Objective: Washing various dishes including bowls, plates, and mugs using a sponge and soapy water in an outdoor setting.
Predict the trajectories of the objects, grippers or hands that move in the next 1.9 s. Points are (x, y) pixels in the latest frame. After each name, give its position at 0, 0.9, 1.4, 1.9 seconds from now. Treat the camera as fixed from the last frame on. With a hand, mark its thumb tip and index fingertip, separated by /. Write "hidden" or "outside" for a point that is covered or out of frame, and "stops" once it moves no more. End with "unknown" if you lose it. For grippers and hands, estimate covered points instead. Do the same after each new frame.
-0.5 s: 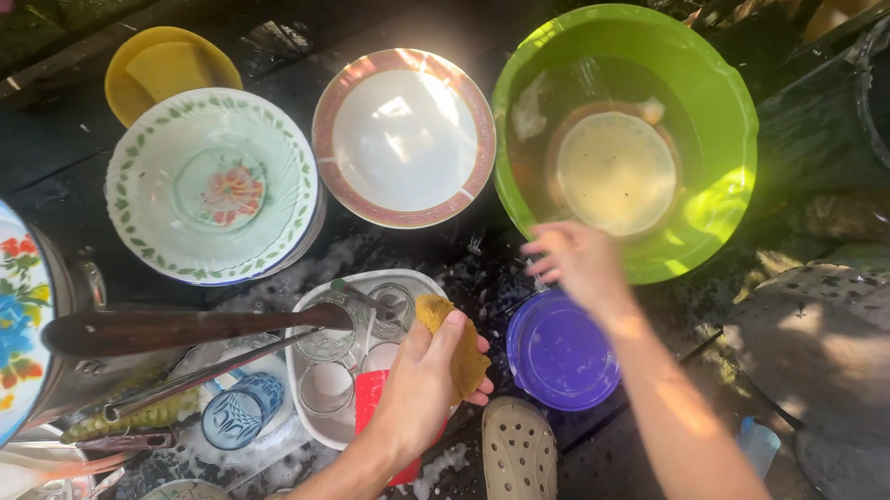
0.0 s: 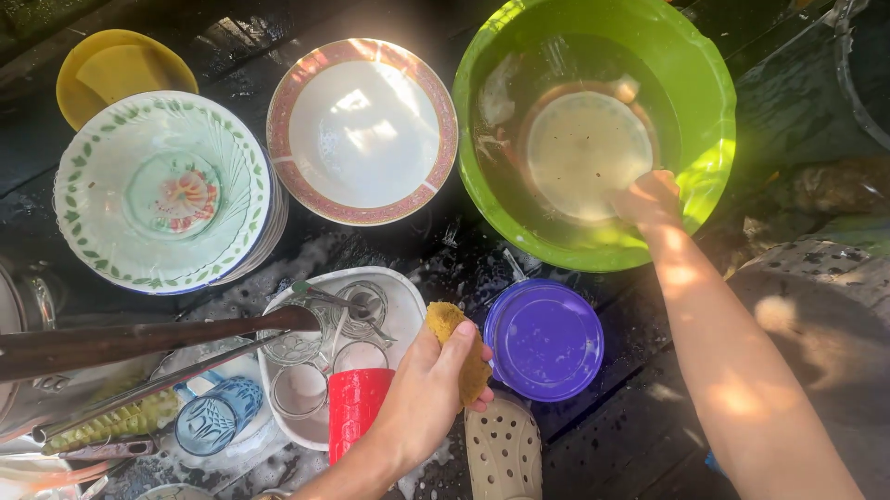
yellow sponge: (460, 353) (446, 366) (338, 383) outside
white plate with green patterned rim: (590, 156) (664, 152) (459, 311) outside
left hand: (465, 324)/(477, 347) (447, 341)/(466, 343) (344, 395)/(320, 358) outside
right hand: (611, 195)/(631, 189) (702, 180)/(734, 167) (549, 287)/(532, 254) (302, 433)/(292, 384)

